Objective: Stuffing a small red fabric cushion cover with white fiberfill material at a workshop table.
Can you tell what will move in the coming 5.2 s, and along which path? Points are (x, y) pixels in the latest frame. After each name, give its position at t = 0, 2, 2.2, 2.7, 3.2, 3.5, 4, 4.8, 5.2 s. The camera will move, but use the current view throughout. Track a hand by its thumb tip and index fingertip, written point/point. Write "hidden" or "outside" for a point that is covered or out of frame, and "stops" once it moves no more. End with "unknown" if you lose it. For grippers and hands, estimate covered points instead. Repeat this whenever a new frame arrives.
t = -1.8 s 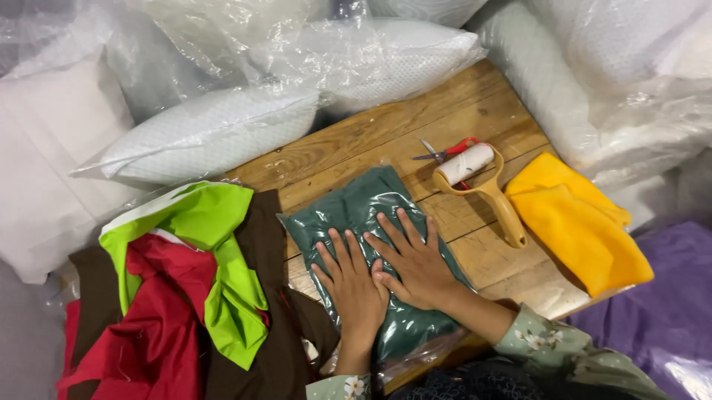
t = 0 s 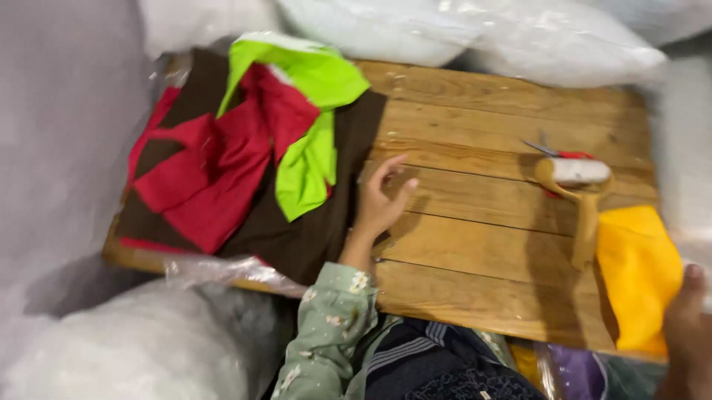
red zippered cushion cover: (273, 117) hidden (479, 172) (446, 183) (472, 190) (485, 181) (483, 201) (494, 209) (514, 139)

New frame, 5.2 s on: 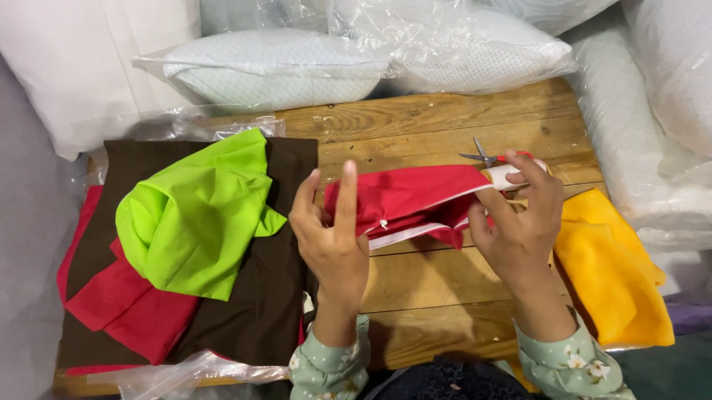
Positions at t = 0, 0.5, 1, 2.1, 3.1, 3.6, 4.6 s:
red zippered cushion cover: (412, 202) (432, 254) (424, 311) (392, 288) (407, 298) (418, 290) (401, 283)
left hand: (332, 200)/(347, 171) (340, 267)/(355, 219) (335, 310)/(333, 290) (318, 278)/(355, 260) (358, 290)/(327, 259) (385, 291)/(378, 285) (357, 284)/(357, 257)
right hand: (480, 196)/(474, 190) (527, 243)/(509, 249) (524, 286)/(502, 270) (472, 260)/(442, 255) (448, 301)/(439, 295) (424, 327)/(415, 284) (428, 317)/(413, 305)

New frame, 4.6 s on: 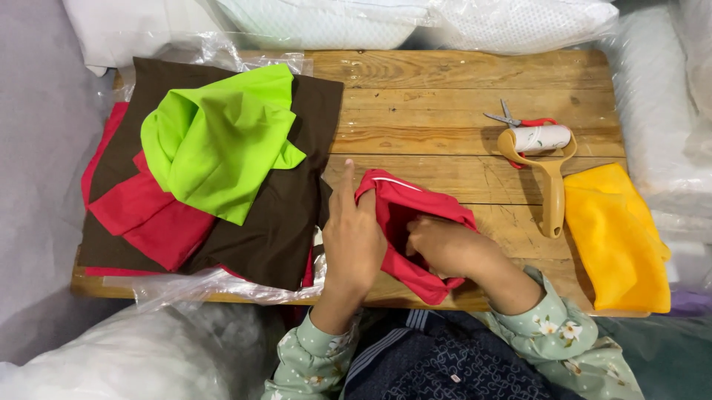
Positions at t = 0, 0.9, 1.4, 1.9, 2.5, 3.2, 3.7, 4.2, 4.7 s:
handful of white fiberfill: hidden hidden hidden hidden outside (501, 241) (410, 218) (420, 210) (412, 214)
left hand: (367, 220)/(371, 194) (364, 226)/(368, 205) (301, 316)/(307, 296) outside outside (357, 265)/(355, 248) (410, 224)/(407, 197) (420, 218)/(423, 203) (403, 215)/(410, 215)
right hand: (429, 266)/(416, 254) (439, 254)/(430, 235) (365, 301)/(344, 276) outside outside (464, 253)/(472, 242) (410, 241)/(408, 199) (429, 208)/(425, 197) (438, 211)/(436, 221)

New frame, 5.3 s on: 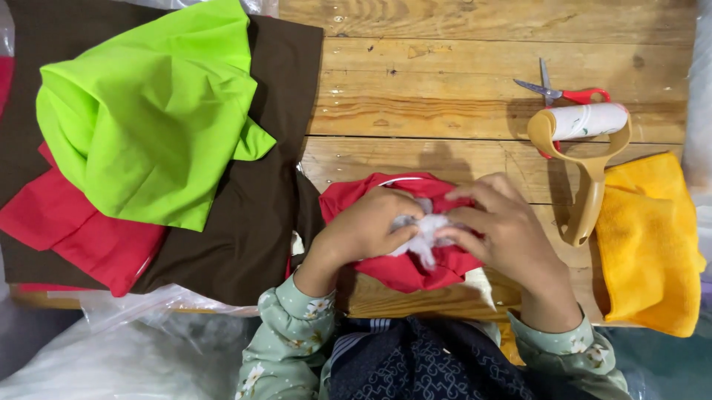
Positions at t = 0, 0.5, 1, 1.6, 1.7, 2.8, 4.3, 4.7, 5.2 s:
red zippered cushion cover: (403, 236) (415, 217) (413, 213) (413, 213) (413, 213) (413, 213) (414, 256) (413, 267) (428, 252)
handful of white fiberfill: (423, 233) (441, 221) (407, 205) (429, 204) (426, 216) (437, 205) (397, 222) (420, 258) (394, 238)
left hand: (420, 231)/(422, 229) (419, 239)/(423, 227) (399, 220)/(416, 188) (404, 196)/(404, 185) (422, 200)/(430, 180) (411, 235)/(418, 202) (365, 253)/(398, 246) (397, 270)/(397, 216) (380, 274)/(400, 241)
right hand: (440, 232)/(448, 222) (493, 207)/(486, 216) (414, 226)/(402, 211) (473, 197)/(474, 177) (424, 224)/(435, 188) (457, 202)/(450, 179) (441, 281)/(416, 255) (436, 276)/(426, 239) (415, 261)/(404, 245)

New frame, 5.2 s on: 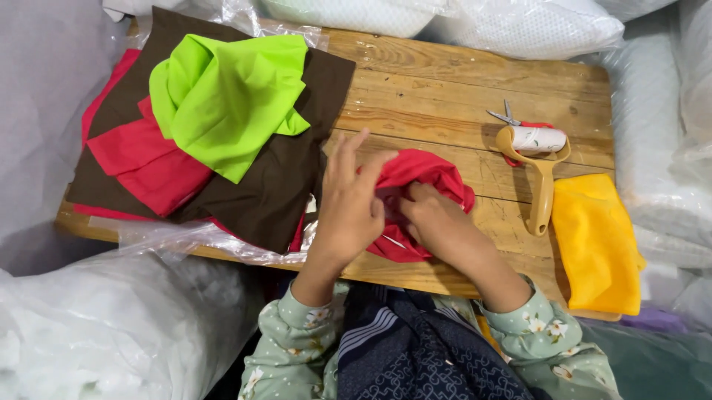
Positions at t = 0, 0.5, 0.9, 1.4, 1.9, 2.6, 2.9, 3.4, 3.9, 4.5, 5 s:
red zippered cushion cover: (417, 200) (404, 200) (391, 195) (404, 207) (404, 207) (404, 207) (404, 207) (404, 207) (404, 207) (404, 207) (396, 180)
handful of white fiberfill: (390, 209) (416, 219) (410, 209) (404, 207) (404, 207) (404, 207) (404, 207) (404, 207) (404, 207) (404, 207) hidden
handful of white fiberfill: hidden hidden hidden hidden (134, 337) (109, 334) (239, 284) (390, 151) (291, 145) (312, 215) (383, 194)
left hand: (380, 198)/(398, 166) (387, 204)/(390, 203) (385, 201)/(393, 196) outside outside outside (284, 365)/(188, 221) (401, 142)/(390, 110) (312, 143)/(295, 126) (321, 186)/(309, 163) (365, 170)/(374, 162)
right hand: (406, 228)/(398, 213) (425, 238)/(419, 195) (416, 213)/(407, 184) (164, 383)/(134, 375) (176, 327)/(178, 334) (118, 332)/(120, 308) (272, 293)/(288, 264) (420, 160)/(429, 136) (361, 288)/(358, 283) (353, 288)/(337, 273) (402, 209)/(385, 191)

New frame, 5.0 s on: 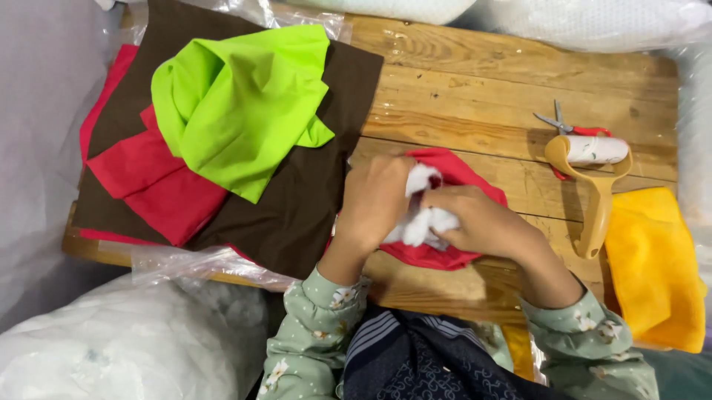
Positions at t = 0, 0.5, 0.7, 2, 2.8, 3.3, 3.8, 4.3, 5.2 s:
red zippered cushion cover: (439, 206) (461, 114) (476, 110) stops
handful of white fiberfill: (418, 211) (430, 121) (409, 120) (436, 98) (392, 62) (461, 80) (361, 71) (414, 49) (443, 73)
left hand: (398, 185)/(408, 176) (429, 108)/(412, 96) (433, 101)/(415, 84) (441, 107)/(440, 64) (410, 74)/(385, 36) (470, 98)/(466, 47) (403, 73)/(377, 38) (448, 46)/(411, 10) (453, 72)/(438, 24)
right hand: (439, 229)/(420, 207) (474, 143)/(463, 112) (440, 156)/(432, 149) (508, 96)/(495, 88) (437, 147)/(428, 141) (496, 117)/(523, 48) (598, 70)/(610, 66) (441, 137)/(435, 143) (567, 108)/(561, 89)

